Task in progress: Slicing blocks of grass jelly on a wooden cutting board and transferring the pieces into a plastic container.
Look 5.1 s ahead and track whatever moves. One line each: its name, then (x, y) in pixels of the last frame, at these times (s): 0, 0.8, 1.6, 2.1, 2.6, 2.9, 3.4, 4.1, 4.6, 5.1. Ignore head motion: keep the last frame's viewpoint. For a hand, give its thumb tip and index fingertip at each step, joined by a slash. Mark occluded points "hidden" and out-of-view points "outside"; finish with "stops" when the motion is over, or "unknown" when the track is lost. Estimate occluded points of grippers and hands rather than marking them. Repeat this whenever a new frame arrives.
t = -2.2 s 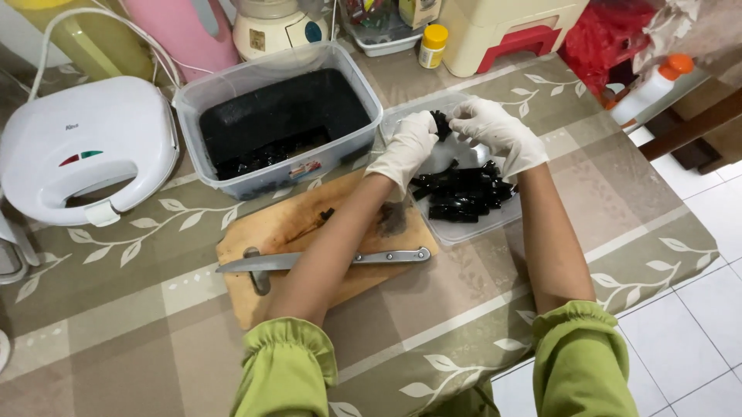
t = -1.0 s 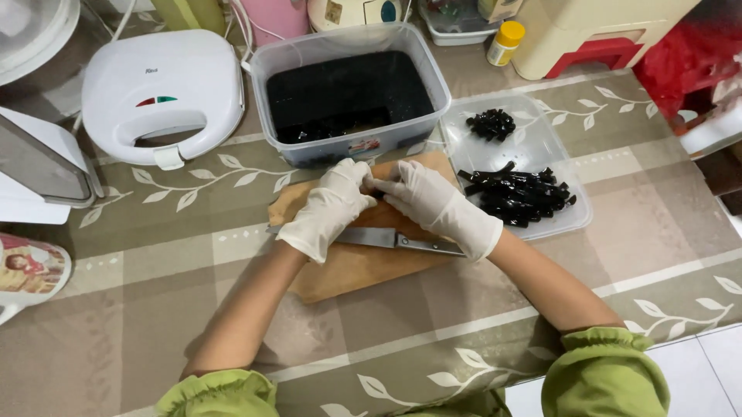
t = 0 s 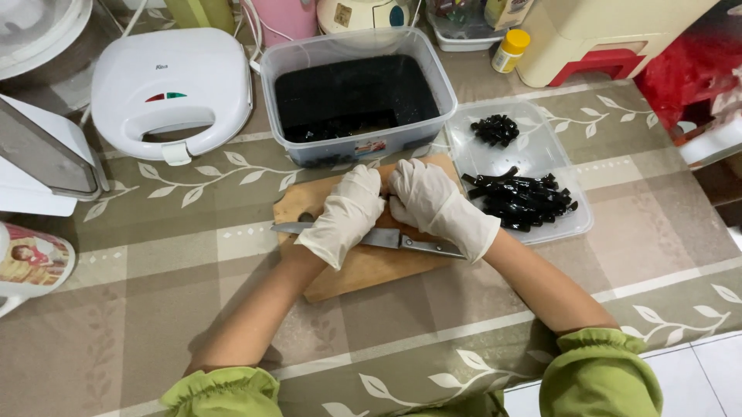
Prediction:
black grass jelly strip: hidden hidden hidden hidden hidden hidden (511, 177) (546, 156) (449, 182) (382, 198)
small black grass jelly pieces: (386, 197) (504, 125) hidden hidden hidden hidden hidden hidden hidden hidden
left hand: (395, 195)/(371, 178) (395, 192)/(382, 185) (491, 161)/(487, 165) (501, 130)/(506, 119) (502, 180)/(497, 170) (503, 180)/(494, 169) (505, 179)/(500, 164) (540, 165)/(543, 148) (439, 187)/(441, 174) (377, 204)/(373, 194)
right hand: (392, 202)/(402, 189) (502, 128)/(512, 133) (557, 170)/(554, 161) (548, 172)/(546, 164) (545, 173)/(543, 166) (542, 174)/(540, 167) (541, 175)/(541, 168) (556, 152)/(544, 145) (459, 180)/(455, 175) (387, 197)/(389, 190)

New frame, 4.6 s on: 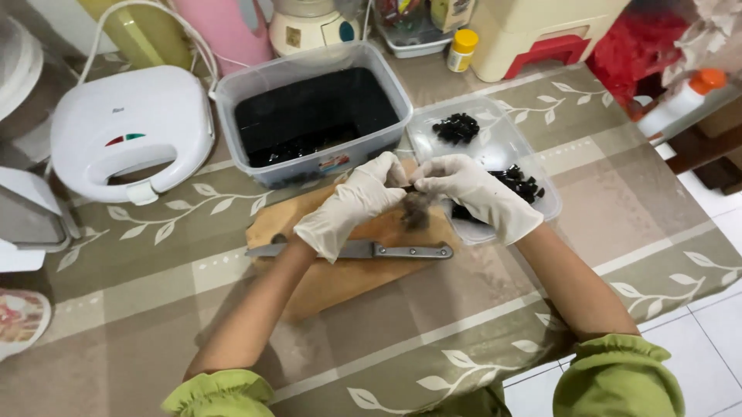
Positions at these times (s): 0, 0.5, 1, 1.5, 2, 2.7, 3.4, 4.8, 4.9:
steel kitchen knife: (354, 249) (354, 249) (354, 249) (354, 249) (354, 249) (354, 249) (352, 250) (402, 221) (399, 230)
black grass jelly strip: (409, 188) (348, 211) (347, 213) (348, 213) (349, 209) (352, 207) (344, 216) (352, 209) (354, 208)
left hand: (402, 194)/(402, 181) (345, 217)/(340, 208) (341, 220)/(333, 214) (336, 223)/(324, 214) (345, 215)/(334, 208) (354, 214)/(340, 206) (344, 230)/(328, 212) (361, 214)/(349, 200) (362, 212)/(350, 199)
right hand: (417, 185)/(413, 181) (352, 210)/(354, 203) (352, 204)/(350, 197) (360, 196)/(360, 187) (354, 216)/(354, 193) (354, 213)/(333, 196) (366, 258)/(362, 238) (424, 271)/(409, 225) (419, 277)/(404, 234)

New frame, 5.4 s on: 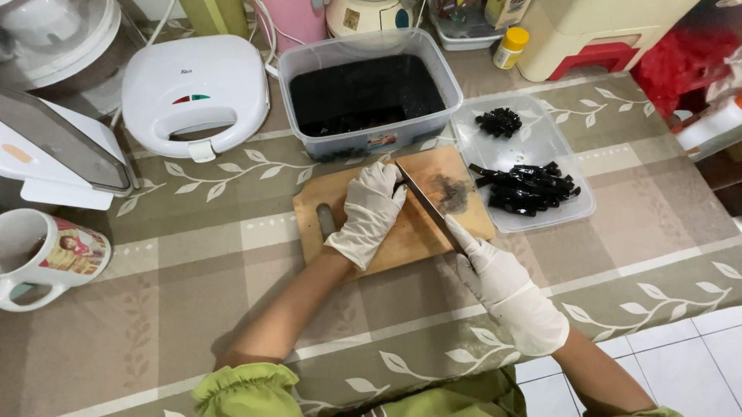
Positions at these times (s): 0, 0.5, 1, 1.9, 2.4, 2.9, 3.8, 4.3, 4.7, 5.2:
steel kitchen knife: (437, 218) (436, 217) (434, 217) (429, 220) (426, 221) (427, 224) (420, 222) (428, 228) (428, 225) (423, 232)
left hand: (403, 188)/(395, 180) (402, 190)/(394, 181) (392, 194)/(387, 185) (393, 193)/(386, 186) (392, 193)/(385, 186) (387, 198)/(380, 190) (387, 199)/(379, 192) (381, 204)/(373, 193) (379, 207)/(373, 191) (385, 200)/(376, 190)
right hand: (460, 263)/(449, 222) (458, 262)/(445, 220) (458, 259)/(445, 217) (453, 266)/(440, 222) (446, 262)/(434, 219) (452, 270)/(439, 226) (446, 261)/(428, 218) (453, 275)/(439, 231) (448, 275)/(437, 226) (448, 276)/(434, 234)

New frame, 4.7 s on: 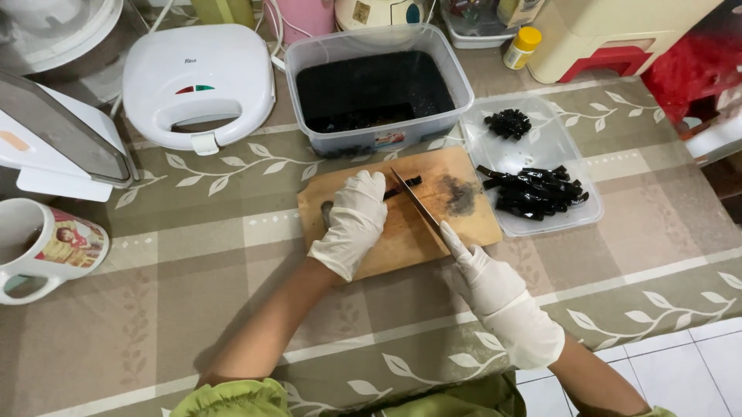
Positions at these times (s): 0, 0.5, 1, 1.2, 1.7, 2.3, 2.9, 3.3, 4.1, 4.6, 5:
steel kitchen knife: (435, 226) (429, 233) (422, 231) (419, 227) (427, 234) (418, 236) (416, 235) (423, 221) (388, 215) stops
left hand: (385, 206)/(379, 189) (391, 199)/(383, 188) (390, 195)/(382, 189) (391, 193)/(383, 188) (374, 206)/(368, 197) (380, 203)/(374, 195) (379, 201)/(372, 196) (373, 188)/(366, 181) (380, 195)/(379, 187) (380, 186)/(382, 184) (374, 180)/(375, 172)
right hand: (454, 277)/(444, 228) (453, 278)/(441, 235) (446, 281)/(433, 234) (443, 274)/(429, 225) (450, 281)/(438, 236) (444, 287)/(431, 237) (442, 287)/(429, 237) (449, 268)/(438, 226) (404, 230)/(406, 221) (400, 237)/(401, 218) (427, 189)/(423, 173)

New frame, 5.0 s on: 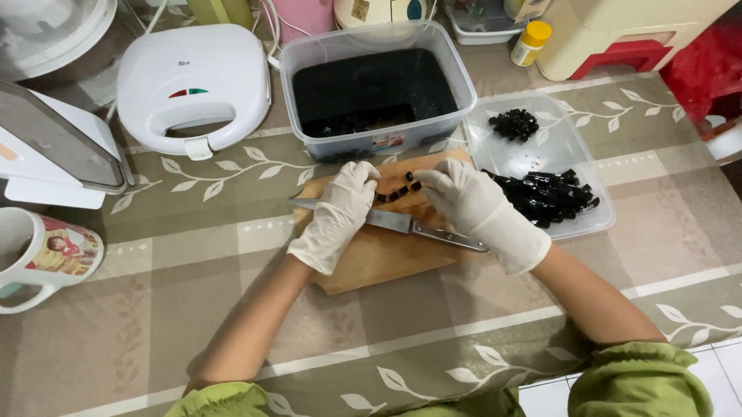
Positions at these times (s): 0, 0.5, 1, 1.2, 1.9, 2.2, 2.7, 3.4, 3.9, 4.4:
left hand: (374, 186)/(374, 177) (376, 198)/(375, 180) (373, 199)/(374, 180) (371, 198)/(373, 181) (382, 193)/(389, 178) (374, 197)/(379, 183) (371, 193)/(372, 177) (390, 188)/(394, 172) (503, 162)/(513, 147) (518, 135)/(523, 122)
right hand: (428, 195)/(424, 178) (408, 180)/(409, 169) (410, 177)/(408, 168) (448, 155)/(447, 145) (538, 123)/(538, 118) (465, 143)/(460, 133) (377, 204)/(370, 184) (405, 173)/(399, 160) (539, 130)/(535, 122) (532, 133)/(531, 121)

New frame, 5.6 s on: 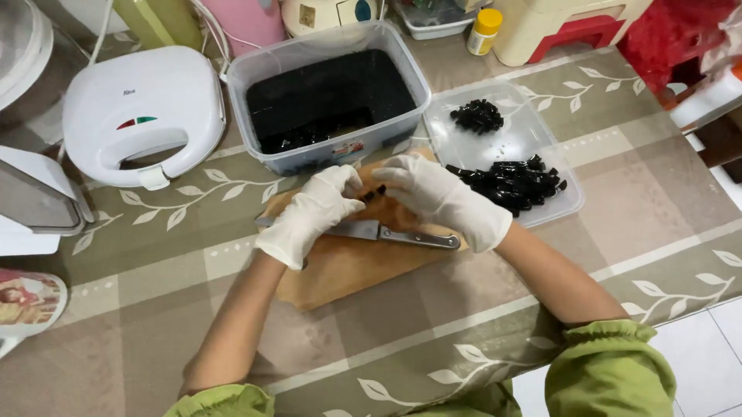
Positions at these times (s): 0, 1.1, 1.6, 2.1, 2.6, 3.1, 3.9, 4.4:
left hand: (364, 205)/(361, 188) (363, 206)/(364, 200) (392, 195)/(396, 182) (468, 139)/(470, 129) (470, 124)/(478, 116) (379, 191)/(381, 178) (374, 205)/(368, 194) (438, 177)/(436, 166)
right hand: (381, 191)/(366, 174) (430, 153)/(433, 146) (498, 123)/(496, 116) (502, 116)/(502, 111) (502, 116)/(503, 114) (451, 165)/(440, 150) (519, 167)/(510, 154) (540, 165)/(536, 150)

